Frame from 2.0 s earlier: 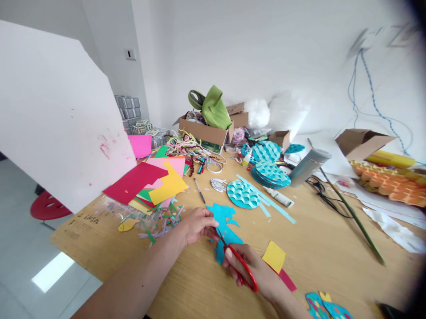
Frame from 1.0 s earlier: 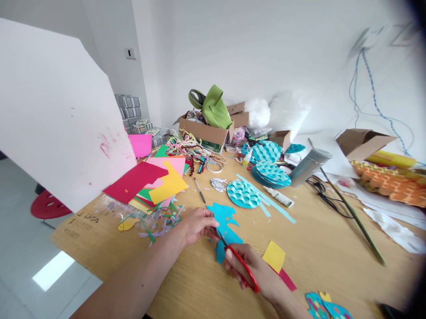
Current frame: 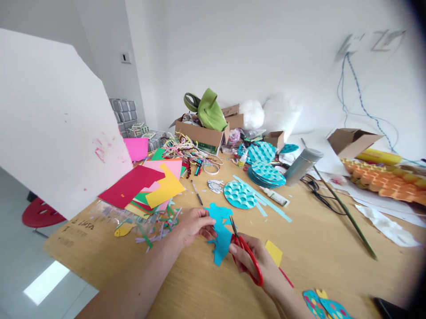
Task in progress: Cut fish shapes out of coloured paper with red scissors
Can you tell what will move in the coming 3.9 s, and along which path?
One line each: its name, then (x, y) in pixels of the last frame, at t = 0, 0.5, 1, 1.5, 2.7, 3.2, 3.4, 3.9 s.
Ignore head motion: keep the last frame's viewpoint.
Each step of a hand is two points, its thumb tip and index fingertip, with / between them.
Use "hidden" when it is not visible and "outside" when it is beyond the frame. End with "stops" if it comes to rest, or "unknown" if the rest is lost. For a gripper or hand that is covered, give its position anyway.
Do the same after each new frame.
left hand: (219, 222)/(216, 222) (235, 291)/(213, 286) (229, 233)/(230, 223) (226, 234)/(227, 233) (223, 236)/(224, 233) (221, 227)/(225, 227) (221, 226)/(226, 229) (223, 233)/(223, 235)
right hand: (228, 245)/(238, 260) (244, 232)/(235, 251) (237, 239)/(228, 262) (232, 242)/(227, 266) (238, 231)/(227, 263) (240, 230)/(228, 262) (240, 230)/(228, 262) (234, 231)/(227, 263)

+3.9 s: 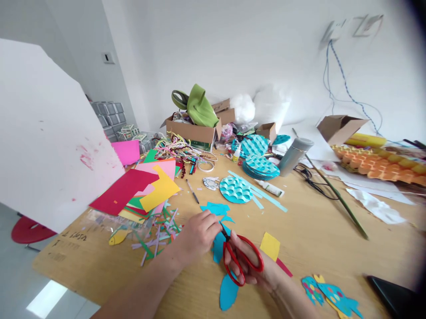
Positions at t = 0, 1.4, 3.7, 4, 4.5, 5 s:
red scissors: (238, 253) (246, 244) (288, 217) (294, 217) (264, 230) (261, 234)
plain blue paper fish: (228, 292) (228, 292) (228, 292) (238, 285) (238, 293) (237, 249)
left hand: (219, 231)/(220, 233) outside/(207, 309) outside (232, 294)/(240, 276) (228, 288)/(245, 269) (233, 238)/(232, 219)
right hand: (230, 228)/(225, 261) (244, 223)/(233, 252) (280, 207)/(286, 222) (285, 206)/(290, 222) (248, 230)/(253, 235) (250, 238)/(251, 238)

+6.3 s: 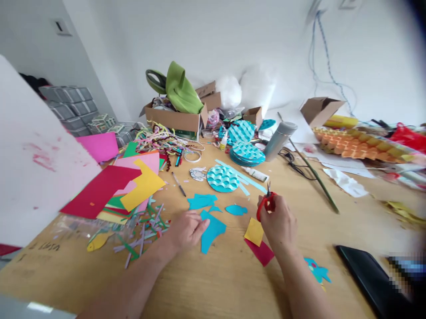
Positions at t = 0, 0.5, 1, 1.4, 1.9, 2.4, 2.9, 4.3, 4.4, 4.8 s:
red scissors: (266, 202) (229, 223) (225, 223) (243, 217) (241, 218) (240, 218) (237, 222) (222, 234) (228, 228) (236, 224)
large blue paper piece: (212, 230) (211, 231) (212, 231) (213, 211) (209, 211) (212, 223) (209, 213) (197, 202) (202, 205) (212, 231)
left hand: (208, 221)/(200, 240) (210, 244)/(207, 229) (209, 244)/(206, 228) (197, 207)/(194, 200) (209, 219)/(204, 221) (207, 218)/(203, 217) (211, 221)/(209, 222) (199, 209)/(199, 210) (204, 214)/(204, 215) (195, 203)/(202, 203)
right hand: (261, 199)/(265, 204) (224, 223)/(229, 222) (226, 226)/(226, 225) (228, 214)/(235, 212) (224, 218)/(229, 215) (225, 217)/(229, 216) (221, 219)/(225, 219) (208, 229)/(213, 236) (211, 228)/(215, 226) (219, 225)/(224, 223)

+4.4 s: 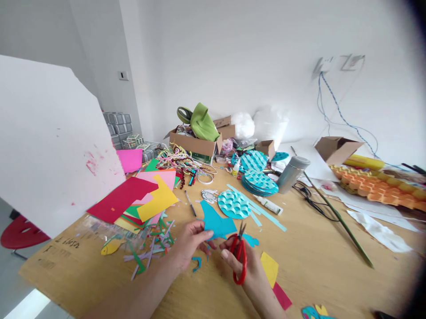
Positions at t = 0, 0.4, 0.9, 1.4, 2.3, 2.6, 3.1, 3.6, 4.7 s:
red scissors: (239, 253) (247, 251) (247, 251) (242, 250) (246, 250) (242, 251) (233, 263) (230, 268) (231, 264)
large blue paper piece: (216, 222) (224, 251) (226, 270) (215, 233) (214, 234) (213, 239) (203, 224) (207, 228) (209, 230)
left hand: (216, 233)/(215, 236) (209, 221)/(214, 223) (228, 278)/(223, 271) (220, 243)/(221, 240) (216, 241)/(216, 242) (216, 242)/(215, 242) (208, 225)/(208, 223) (211, 229)/(212, 227) (215, 234)/(216, 229)
right hand: (222, 248)/(226, 249) (230, 249)/(235, 248) (230, 247)/(235, 246) (226, 247)/(229, 245) (228, 247)/(231, 245) (226, 247)/(229, 248) (221, 248)/(222, 268) (217, 251)/(220, 275) (221, 249)/(219, 273)

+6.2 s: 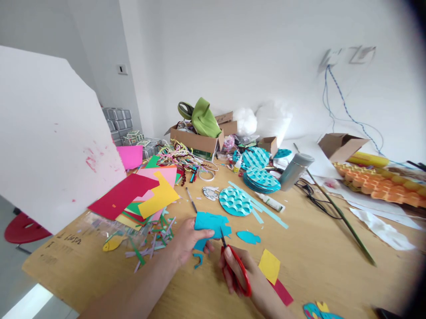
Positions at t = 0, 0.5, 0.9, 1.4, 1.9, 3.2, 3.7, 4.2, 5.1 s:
red scissors: (234, 261) (234, 261) (234, 262) (234, 262) (234, 263) (234, 263) (226, 282) hidden hidden
large blue paper piece: (210, 227) (211, 227) (211, 228) (211, 228) (211, 228) (211, 229) (208, 242) (207, 247) (207, 247)
green fabric bag: (204, 119) (204, 119) (204, 119) (204, 119) (204, 119) (204, 119) (204, 119) (204, 119) (206, 128)
left hand: (217, 232)/(216, 230) (217, 232)/(215, 231) (217, 234)/(215, 232) (216, 234)/(215, 232) (216, 234)/(216, 235) (215, 234)/(217, 235) (212, 243)/(209, 242) (204, 203)/(202, 178) (191, 112)/(192, 110)
right hand: (224, 245)/(221, 269) (224, 246)/(220, 268) (222, 248)/(222, 270) (224, 248)/(222, 271) (222, 248)/(222, 271) (222, 250)/(223, 273) (235, 283)/(232, 288) unknown

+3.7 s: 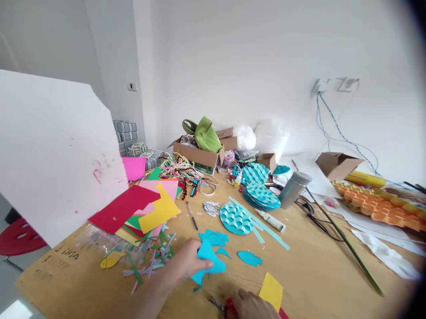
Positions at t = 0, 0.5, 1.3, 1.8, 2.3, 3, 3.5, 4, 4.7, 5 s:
green fabric bag: (206, 136) (206, 136) (208, 143) (208, 141) (212, 144) (205, 141) (209, 142) (211, 144) (204, 143) (204, 143)
turquoise oval case: hidden hidden hidden hidden hidden hidden (208, 153) (203, 162) (192, 196) (194, 220)
left hand: (212, 264)/(209, 262) (206, 220)/(204, 194) (195, 129)/(196, 127) (196, 127)/(197, 124) (191, 131)/(192, 128) (193, 126)/(192, 125) (196, 148)/(189, 130) (202, 148)/(196, 137) (196, 180)/(204, 193) (195, 202)/(203, 211)

